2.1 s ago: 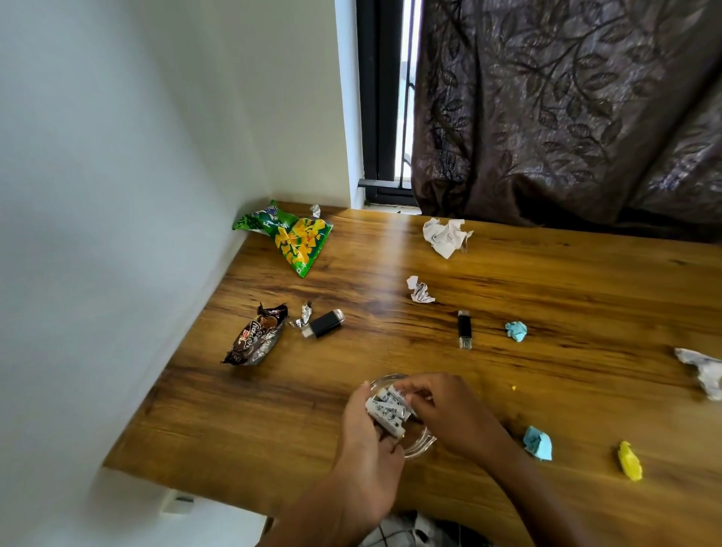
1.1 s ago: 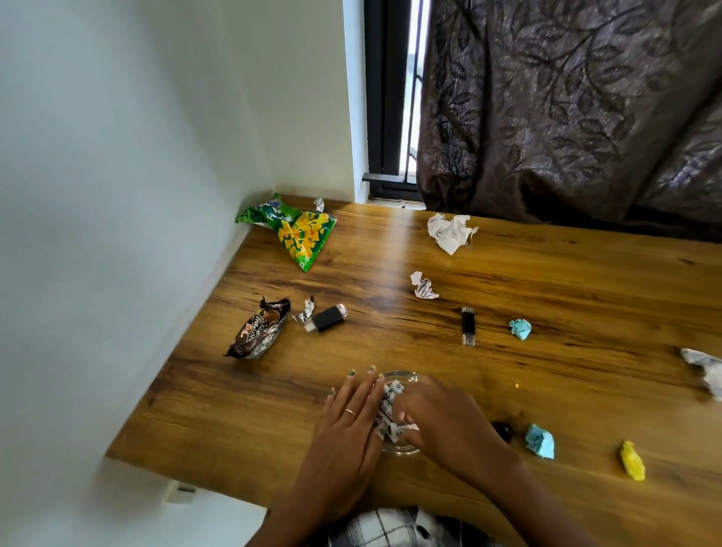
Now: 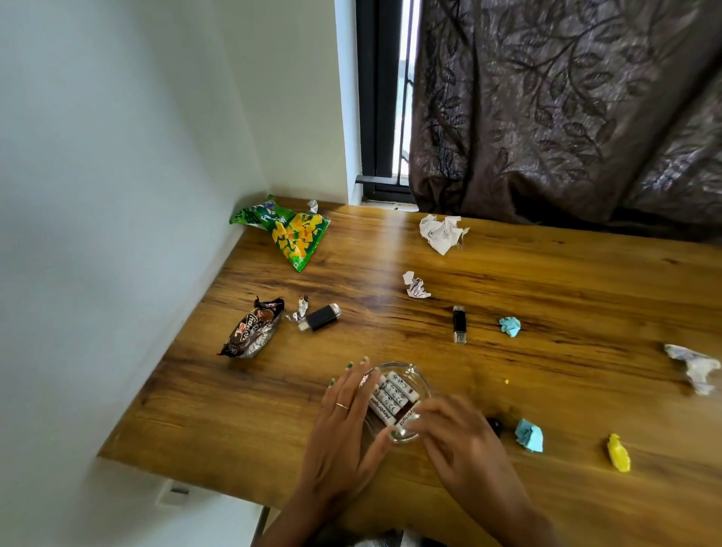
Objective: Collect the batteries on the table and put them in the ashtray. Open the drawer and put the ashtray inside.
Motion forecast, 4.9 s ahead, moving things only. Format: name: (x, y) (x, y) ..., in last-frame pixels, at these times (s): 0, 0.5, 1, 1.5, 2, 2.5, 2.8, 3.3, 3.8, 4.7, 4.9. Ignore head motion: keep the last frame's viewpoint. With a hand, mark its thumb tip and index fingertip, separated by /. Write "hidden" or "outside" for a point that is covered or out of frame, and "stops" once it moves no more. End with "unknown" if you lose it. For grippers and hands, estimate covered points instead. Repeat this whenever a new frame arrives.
bunch of white batteries: (394, 401) (394, 401) (394, 401) (394, 401) (394, 401) (394, 401) (394, 401) (394, 401) (382, 411) outside outside
clear glass ashtray: (396, 401) (396, 401) (396, 401) (396, 401) (396, 401) (396, 401) (396, 401) (396, 401) (379, 419) outside outside
wooden desk drawer: hidden hidden (402, 517) (394, 536) outside outside outside stops
left hand: (394, 421)/(378, 366) (364, 407)/(353, 369) (354, 503)/(336, 446) outside/(327, 465) outside outside outside (352, 471)/(341, 413) (347, 474)/(339, 410) outside outside
right hand: (414, 442)/(400, 434) outside outside outside outside outside outside (377, 458)/(399, 395) (356, 440)/(402, 371) outside outside

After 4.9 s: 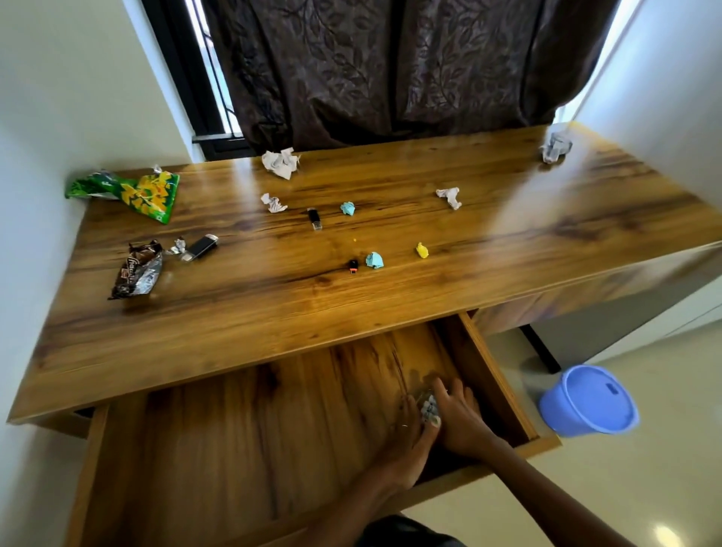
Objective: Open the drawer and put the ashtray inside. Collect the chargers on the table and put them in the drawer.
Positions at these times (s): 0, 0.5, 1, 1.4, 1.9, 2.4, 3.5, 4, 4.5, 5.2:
bunch of white batteries: (430, 409) (441, 415) (452, 412) (460, 410) stops
clear glass ashtray: (431, 408) (441, 411) (461, 406) stops
small black and red adapter: (353, 265) (353, 265) (353, 265) (341, 270) (325, 277) (257, 301) (255, 305) (256, 303) (257, 308) (271, 405)
slim black USB adapter: (314, 219) (314, 219) (314, 219) (314, 219) (314, 219) (314, 219) (270, 303) (271, 301) (270, 304) (278, 393)
wide black USB adapter: (200, 247) (200, 247) (200, 247) (200, 247) (200, 247) (200, 247) (200, 247) (200, 247) (213, 246) (332, 373)
left hand: (451, 413)/(422, 388) (453, 422)/(434, 394) (379, 352)/(390, 339) (296, 314)/(286, 289) (287, 294)/(285, 281) (238, 285)/(269, 279) (222, 293)/(266, 286) (224, 290)/(267, 284) (227, 296)/(264, 289) (270, 389)/(285, 371)
right hand: (420, 429)/(426, 377) (441, 418)/(439, 378) (402, 360)/(394, 341) (346, 272)/(337, 253) (322, 278)/(312, 259) (298, 236)/(292, 233) (255, 261)/(252, 258) (215, 249)/(198, 242) (222, 253)/(214, 236) (344, 395)/(339, 372)

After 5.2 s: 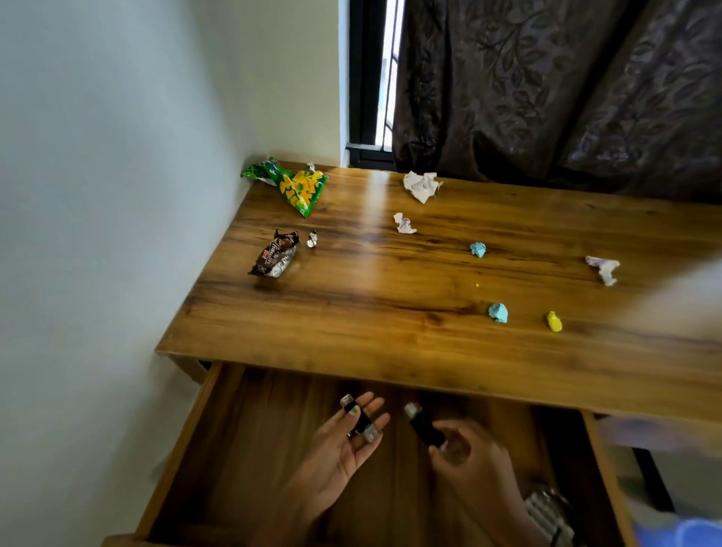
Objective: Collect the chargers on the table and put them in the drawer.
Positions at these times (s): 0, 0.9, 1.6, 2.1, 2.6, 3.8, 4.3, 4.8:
small black and red adapter: (353, 430) hidden hidden hidden hidden (440, 536) (437, 530) hidden
slim black USB adapter: (360, 417) (364, 490) (391, 508) (427, 539) outside outside stops
wide black USB adapter: (424, 426) outside outside stops
left hand: (359, 415)/(375, 401) (367, 467)/(380, 458) (390, 489)/(403, 486) (380, 485)/(388, 476) (384, 488)/(394, 478) (384, 499)/(387, 516) (389, 506)/(396, 533) (389, 503)/(394, 527)
right hand: (429, 454)/(430, 428) (406, 530)/(398, 481) (386, 510)/(384, 483) (418, 527)/(423, 481) (425, 514)/(423, 489) (445, 536)/(434, 528) (444, 515)/(432, 508) (437, 507)/(421, 491)

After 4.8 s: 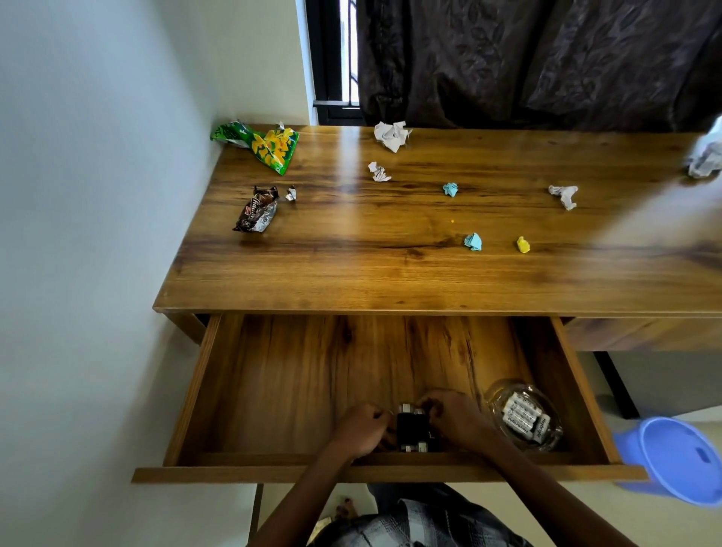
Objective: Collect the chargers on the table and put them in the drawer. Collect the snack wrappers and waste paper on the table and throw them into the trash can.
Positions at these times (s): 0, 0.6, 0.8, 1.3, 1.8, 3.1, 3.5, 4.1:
wooden desk drawer: (387, 395) (387, 395) (387, 396) (386, 380) (387, 347) (382, 323) hidden hidden
left hand: (390, 412)/(397, 431) (400, 396)/(398, 406) (414, 443)/(408, 410) (417, 424)/(401, 377) (383, 364)/(362, 301) (373, 320)/(369, 299) (350, 267)/(339, 240) (338, 241)/(328, 222)
right hand: (432, 410)/(417, 401) (416, 403)/(410, 390) (404, 463)/(406, 413) (398, 443)/(406, 379) (394, 356)/(416, 308) (395, 314)/(403, 304) (368, 242)/(366, 247) (317, 182)/(317, 185)

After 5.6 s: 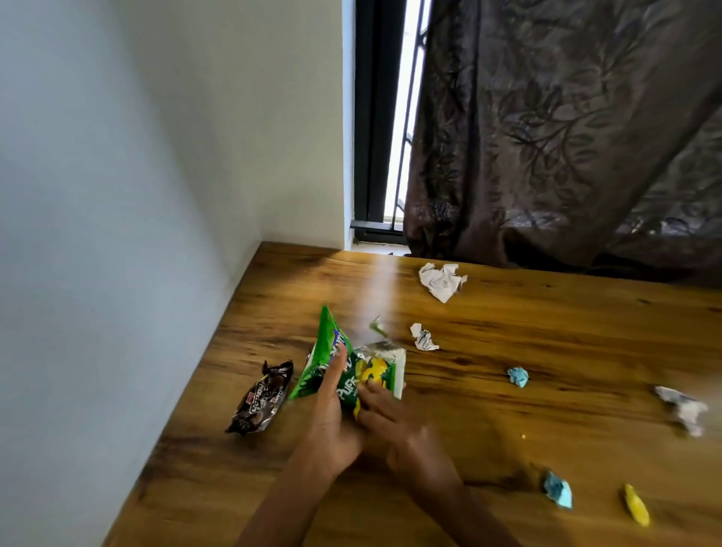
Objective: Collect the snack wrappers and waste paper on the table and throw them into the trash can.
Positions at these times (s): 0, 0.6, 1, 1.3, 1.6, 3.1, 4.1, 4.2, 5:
green Kurkure snack bag: (344, 367) (199, 401) (201, 425) (259, 412) (298, 376) (304, 371) (311, 374) (310, 373) (331, 387)
brown snack wrapper: (262, 399) (262, 399) (270, 402) (327, 343) (328, 362) (331, 404) (359, 417) (359, 416) (388, 446)
large crumpled white paper: (442, 281) (442, 281) (442, 281) (442, 281) (442, 281) (340, 362) (348, 385) (349, 384) (381, 408)
small crumpled white paper: (423, 337) (423, 337) (423, 337) (423, 337) (423, 337) (423, 337) (417, 369) (420, 391) (516, 452)
left hand: (356, 357)/(384, 365) (216, 382)/(213, 371) (215, 401)/(206, 388) (278, 393)/(266, 375) (334, 374)/(349, 370) (336, 372)/(347, 374) (359, 379)/(367, 373) (358, 378)/(367, 374) (398, 392)/(393, 387)
right hand: (377, 425)/(355, 412) (301, 393)/(283, 372) (289, 419)/(275, 402) (331, 341)/(325, 332) (331, 400)/(319, 393) (340, 381)/(332, 345) (395, 430)/(392, 391) (394, 463)/(391, 414) (505, 450)/(520, 433)

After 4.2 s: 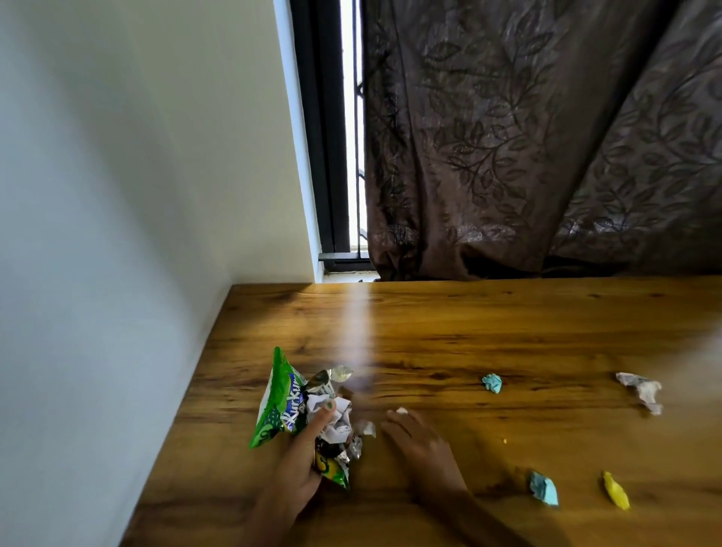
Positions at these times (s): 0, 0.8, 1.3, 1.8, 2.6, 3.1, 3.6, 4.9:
green Kurkure snack bag: (292, 411) (326, 426) (501, 433) outside outside outside outside outside
brown snack wrapper: (344, 447) (376, 473) (560, 532) outside outside outside outside outside
large crumpled white paper: (332, 416) (379, 439) (577, 482) outside hidden hidden hidden hidden
small crumpled white paper: (402, 412) (500, 458) (643, 516) outside outside outside outside hidden
left hand: (339, 409)/(348, 403) (378, 416)/(375, 412) (589, 474)/(571, 451) outside outside outside outside outside
right hand: (385, 491)/(376, 439) (485, 457)/(496, 437) (616, 504)/(625, 493) outside outside outside outside outside

